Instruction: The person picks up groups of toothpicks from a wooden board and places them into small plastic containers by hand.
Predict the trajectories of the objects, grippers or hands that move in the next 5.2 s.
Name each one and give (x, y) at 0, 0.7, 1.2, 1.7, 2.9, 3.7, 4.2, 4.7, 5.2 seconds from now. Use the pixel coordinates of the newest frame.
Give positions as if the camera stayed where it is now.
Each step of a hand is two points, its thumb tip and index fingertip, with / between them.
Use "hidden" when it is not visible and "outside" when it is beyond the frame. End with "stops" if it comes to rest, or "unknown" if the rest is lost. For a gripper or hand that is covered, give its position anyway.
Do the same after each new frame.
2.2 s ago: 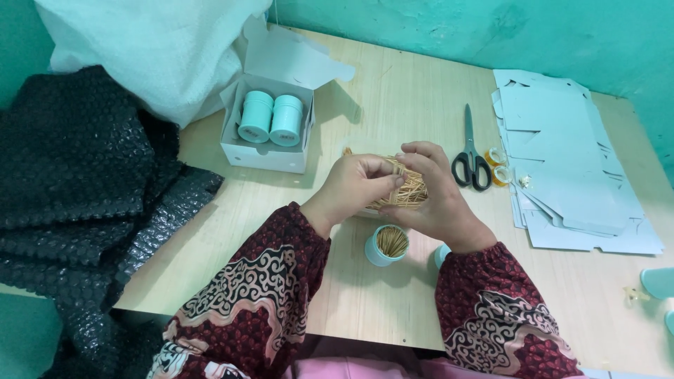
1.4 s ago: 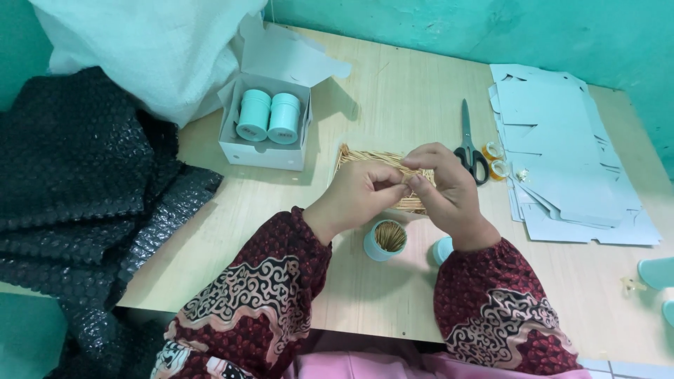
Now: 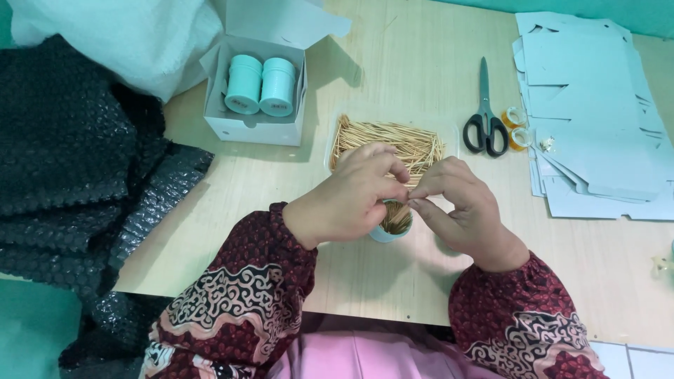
left hand: (378, 197)/(403, 203) (368, 206)/(395, 213) (361, 201)/(391, 210) (362, 200)/(387, 208) (365, 201)/(388, 214) (377, 153)/(381, 159) (377, 149)/(382, 154) (367, 123)/(388, 92) (414, 148)/(414, 135)
right hand: (409, 200)/(412, 198) (399, 205)/(400, 205) (397, 208)/(398, 207) (411, 205)/(401, 208) (429, 202)/(398, 214) (399, 168)/(400, 161) (395, 164)/(405, 164) (408, 153)/(406, 153) (417, 142)/(412, 145)

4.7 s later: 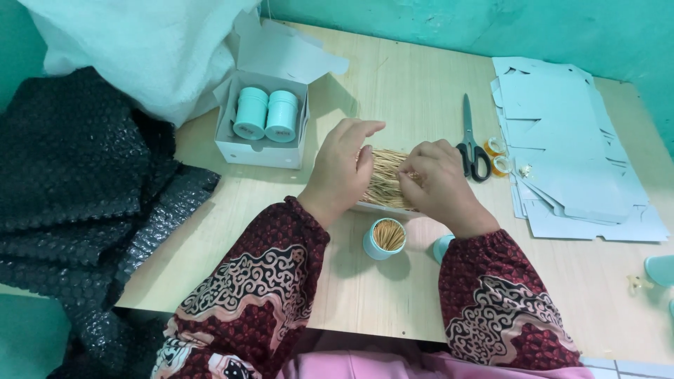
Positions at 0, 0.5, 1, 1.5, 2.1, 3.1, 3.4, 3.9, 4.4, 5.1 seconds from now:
small bunch of toothpicks: hidden (404, 162) (393, 156) (390, 156) (393, 163) (399, 175) (404, 176) (410, 179) (404, 223) (393, 231)
left hand: (365, 147)/(385, 121) (408, 170)/(408, 158) (390, 147)/(393, 147) (393, 150)/(394, 149) (398, 162)/(397, 165) (400, 178)/(406, 175) (399, 181)/(404, 182) (408, 187)/(415, 183) (384, 222)/(408, 225) (367, 229)/(394, 235)
right hand: (402, 175)/(400, 175) (411, 165)/(406, 167) (405, 167)/(402, 160) (403, 168)/(400, 171) (393, 188)/(412, 134) (377, 203)/(402, 144) (417, 167)/(410, 151) (413, 174)/(411, 170) (411, 223)/(413, 220) (395, 230)/(396, 225)

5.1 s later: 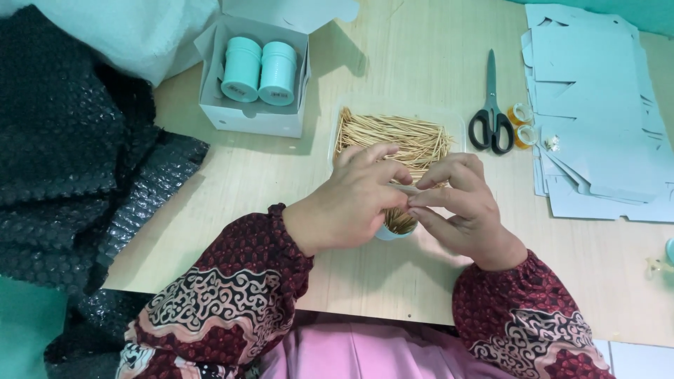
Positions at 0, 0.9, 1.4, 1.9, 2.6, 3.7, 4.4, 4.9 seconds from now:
left hand: (375, 205)/(405, 212) (363, 209)/(390, 212) (360, 199)/(388, 206) (360, 196)/(390, 205) (364, 198)/(386, 209) (362, 201)/(390, 211) (374, 135)/(382, 138) (369, 138)/(362, 137)
right hand: (408, 208)/(409, 203) (398, 209)/(401, 205) (394, 210)/(398, 206) (420, 195)/(400, 201) (438, 192)/(398, 201) (429, 191)/(402, 207) (411, 140)/(402, 136) (393, 154)/(394, 149)

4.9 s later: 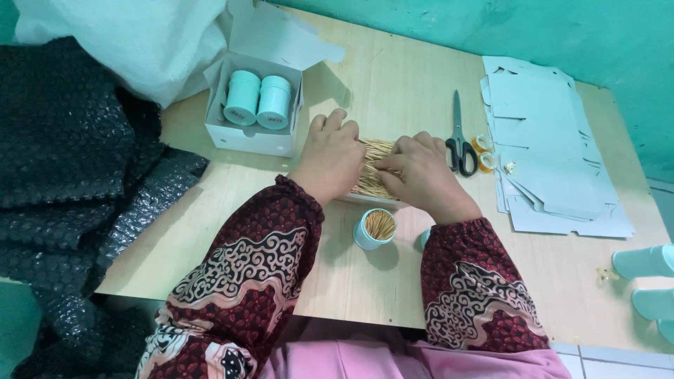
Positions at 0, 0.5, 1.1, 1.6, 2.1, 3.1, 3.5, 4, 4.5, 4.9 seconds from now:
small bunch of toothpicks: hidden hidden (381, 152) (396, 159) (395, 167) (400, 175) (400, 183) (402, 181) (403, 179) (412, 183)
left hand: (358, 160)/(352, 160) (359, 158)/(355, 162) (377, 149)/(369, 150) (393, 159)/(388, 161) (384, 163)/(377, 168) (400, 180)/(406, 171) (402, 186)/(408, 175) (407, 185)/(412, 178) (404, 180)/(408, 176) (409, 192)/(416, 184)
right hand: (379, 175)/(380, 170) (379, 178)/(380, 173) (390, 158)/(386, 149) (400, 162)/(403, 163) (408, 166)/(406, 164) (374, 205)/(412, 145) (376, 206)/(408, 152) (378, 202)/(410, 152) (391, 216)/(420, 151) (421, 181)/(417, 168)

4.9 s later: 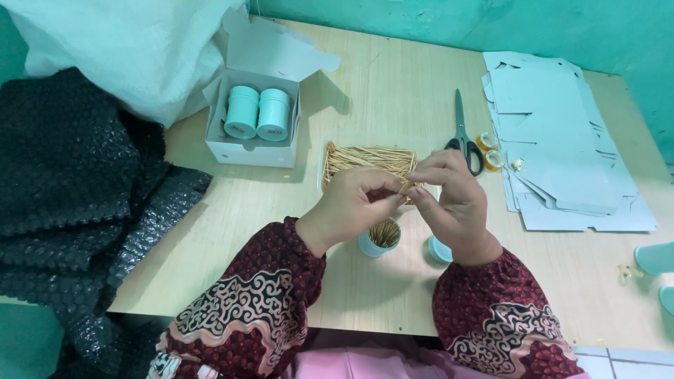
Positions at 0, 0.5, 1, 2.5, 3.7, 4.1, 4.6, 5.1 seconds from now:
small bunch of toothpicks: (404, 189) (393, 218) (389, 225) (385, 232) hidden hidden hidden hidden
left hand: (402, 198)/(409, 190) (379, 214)/(398, 215) (362, 224)/(390, 224) (356, 226)/(380, 229) stops
right hand: (413, 187)/(408, 174) (401, 204)/(404, 203) (392, 215)/(396, 215) (389, 222)/(391, 222) (418, 215)/(394, 224) (416, 219)/(393, 232) (423, 216)/(402, 229) (419, 220)/(398, 233)

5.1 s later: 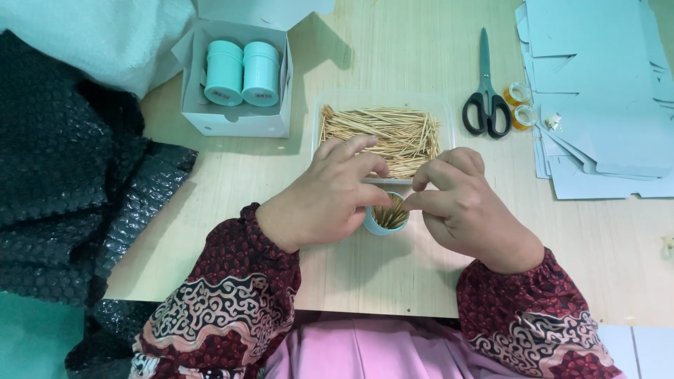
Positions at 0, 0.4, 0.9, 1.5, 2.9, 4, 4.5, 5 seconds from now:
small bunch of toothpicks: hidden hidden hidden hidden hidden (393, 128) (380, 117) (386, 125)
left hand: (358, 200)/(385, 206) (358, 190)/(388, 196) (374, 131)/(391, 132) (373, 136)/(370, 139) (370, 107)/(380, 108) (407, 129)/(414, 118) (394, 117)/(402, 106) (408, 128)/(411, 118)
right hand: (433, 193)/(408, 209) (442, 182)/(407, 196) (404, 147)/(399, 138) (384, 159)/(394, 148) (396, 143)/(396, 139) (406, 124)/(406, 135) (401, 129)/(403, 131) (404, 133)/(407, 140)

